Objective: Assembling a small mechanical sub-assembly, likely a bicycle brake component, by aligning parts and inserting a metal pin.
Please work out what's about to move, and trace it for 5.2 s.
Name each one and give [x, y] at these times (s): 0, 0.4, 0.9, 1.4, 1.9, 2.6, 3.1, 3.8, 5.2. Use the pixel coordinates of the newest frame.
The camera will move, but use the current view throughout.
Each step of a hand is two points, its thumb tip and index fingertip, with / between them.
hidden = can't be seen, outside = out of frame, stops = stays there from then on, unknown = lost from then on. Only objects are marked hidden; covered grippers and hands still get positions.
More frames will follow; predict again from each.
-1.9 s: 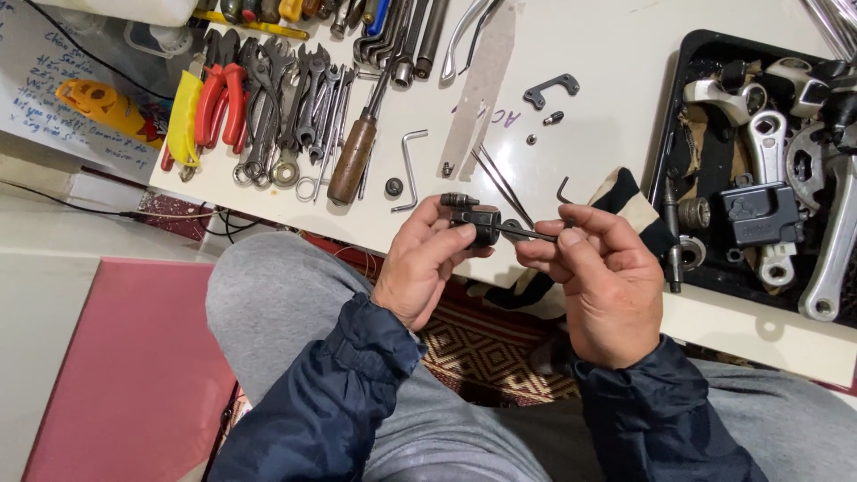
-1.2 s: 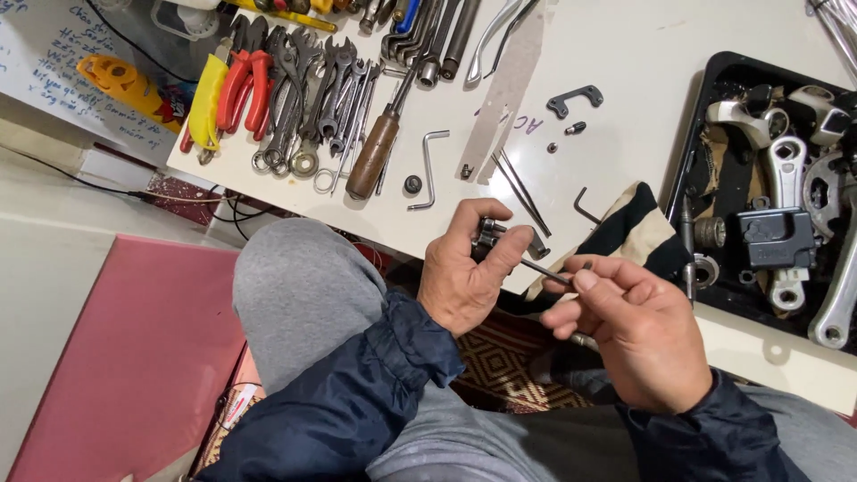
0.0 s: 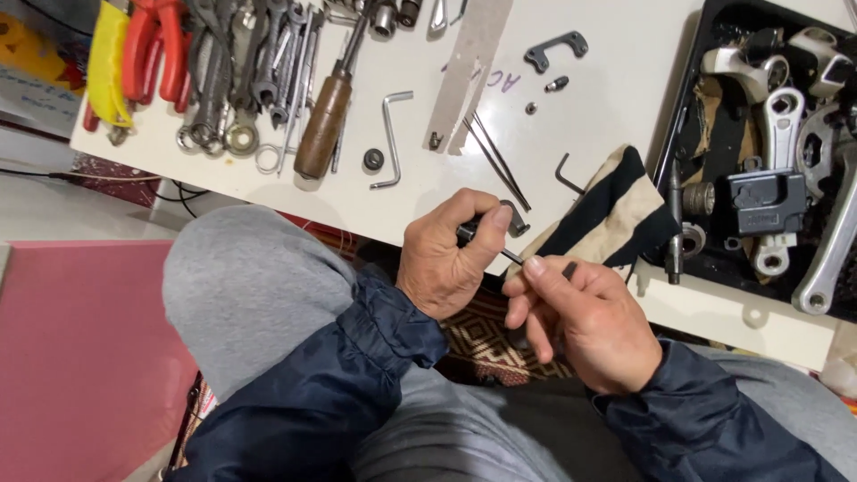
black metal bicycle component body: [470, 230] [489, 239] [495, 231] [488, 222] [484, 233] [490, 241] [497, 248] [499, 237] [502, 253]
long black hex key: [525, 264] [515, 273] [527, 259] [528, 254] [532, 257] [536, 265] [543, 269] [537, 276] [548, 276]
left hand: [505, 220]/[504, 226] [511, 219]/[505, 237] [506, 193]/[507, 221] [513, 205]/[510, 212] [517, 224]/[512, 211] [530, 227]/[523, 225] [539, 236]/[530, 235] [529, 228]/[521, 237] [540, 241]/[537, 243]
right hand: [537, 262]/[510, 297] [527, 284]/[533, 288] [541, 271]/[547, 274] [546, 258]/[525, 289] [551, 251]/[530, 287] [550, 259]/[532, 300] [555, 266]/[556, 310] [550, 292]/[567, 309] [565, 285]/[579, 333]

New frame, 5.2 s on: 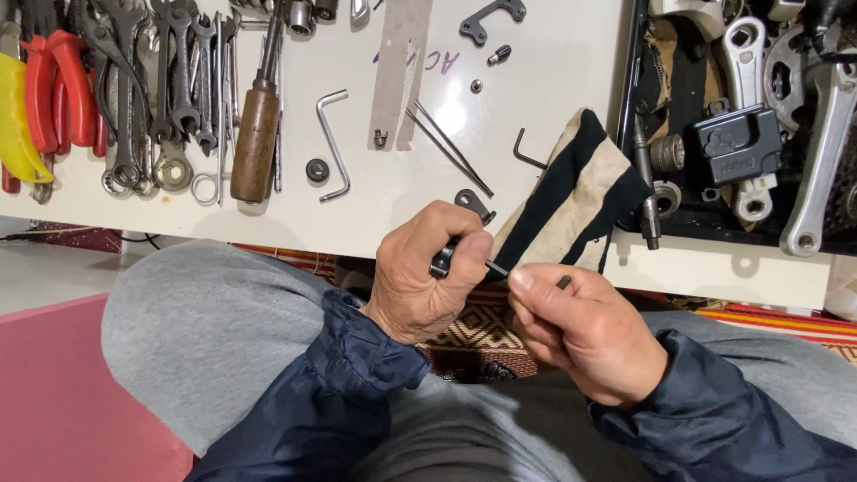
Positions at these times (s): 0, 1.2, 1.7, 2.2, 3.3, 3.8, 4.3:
black metal bicycle component body: [443, 258] [465, 238] [447, 242] [447, 246] [470, 237] [472, 238] [479, 242]
long black hex key: [502, 270] [501, 260] [505, 267] [501, 275] [546, 251] [507, 256] [508, 251]
left hand: [481, 239]/[478, 242] [475, 203]/[478, 217] [484, 224]/[481, 227] [480, 229]/[481, 237] [456, 189]/[466, 209] [458, 188]/[471, 211] [464, 200]/[476, 212]
right hand: [521, 277]/[542, 326] [518, 272]/[513, 313] [522, 268]/[532, 322] [516, 290]/[534, 333] [544, 268]/[528, 261] [506, 278]/[487, 271] [504, 272]/[487, 275]

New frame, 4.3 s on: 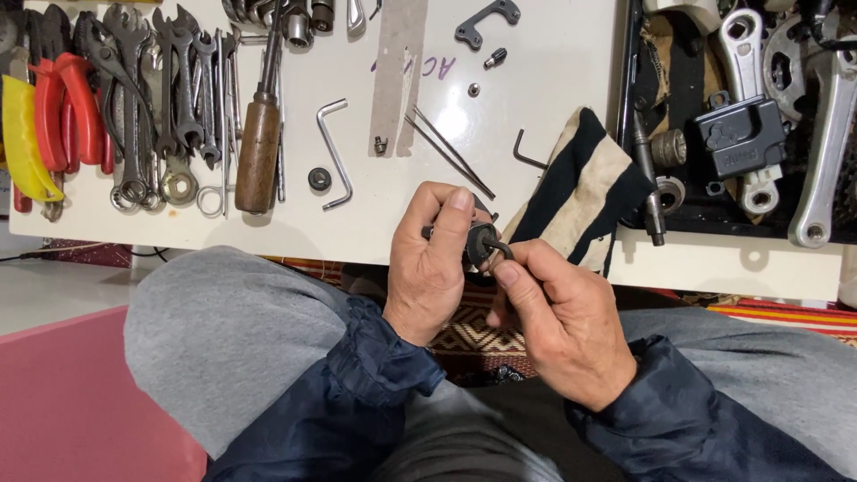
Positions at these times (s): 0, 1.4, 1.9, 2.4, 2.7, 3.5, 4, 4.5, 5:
black metal bicycle component body: [477, 244] [477, 308] [479, 284] [479, 269] [456, 250] [464, 267] [481, 315] [440, 225] [452, 206]
long black hex key: [506, 252] [500, 329] [500, 301] [511, 281] [508, 272] [513, 278] [507, 321] [512, 222] [510, 217]
left hand: [460, 202]/[473, 214] [500, 275]/[484, 303] [484, 243]/[500, 264] [482, 224]/[482, 252] [483, 233]/[479, 241] [471, 233]/[476, 244] [502, 272]/[493, 307] [456, 225]/[424, 145] [462, 230]/[431, 173]
right hand: [503, 273]/[487, 277] [526, 331]/[503, 306] [538, 304]/[509, 282] [514, 303]/[502, 295] [517, 283]/[499, 297] [510, 296]/[498, 301] [524, 315]/[513, 304] [531, 232]/[530, 226] [531, 227]/[526, 215]

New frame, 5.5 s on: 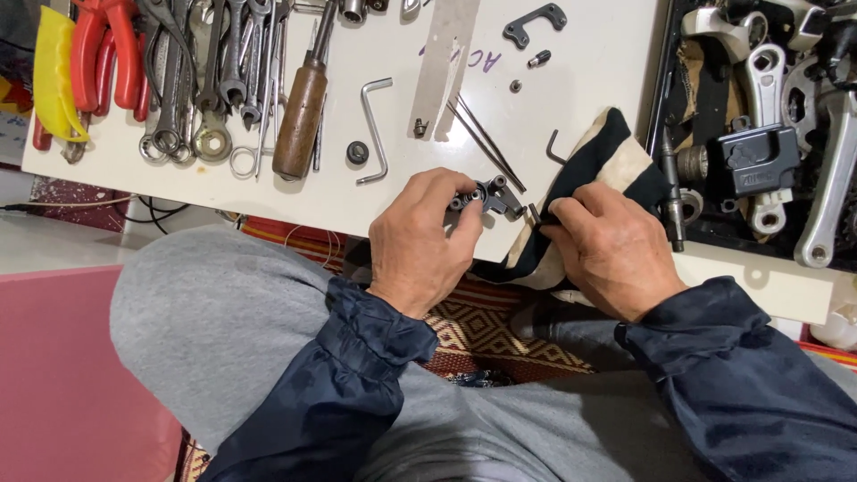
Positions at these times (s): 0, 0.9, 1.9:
right hand: [555, 228]/[554, 210] [555, 230]/[558, 210] [524, 213]/[520, 202]

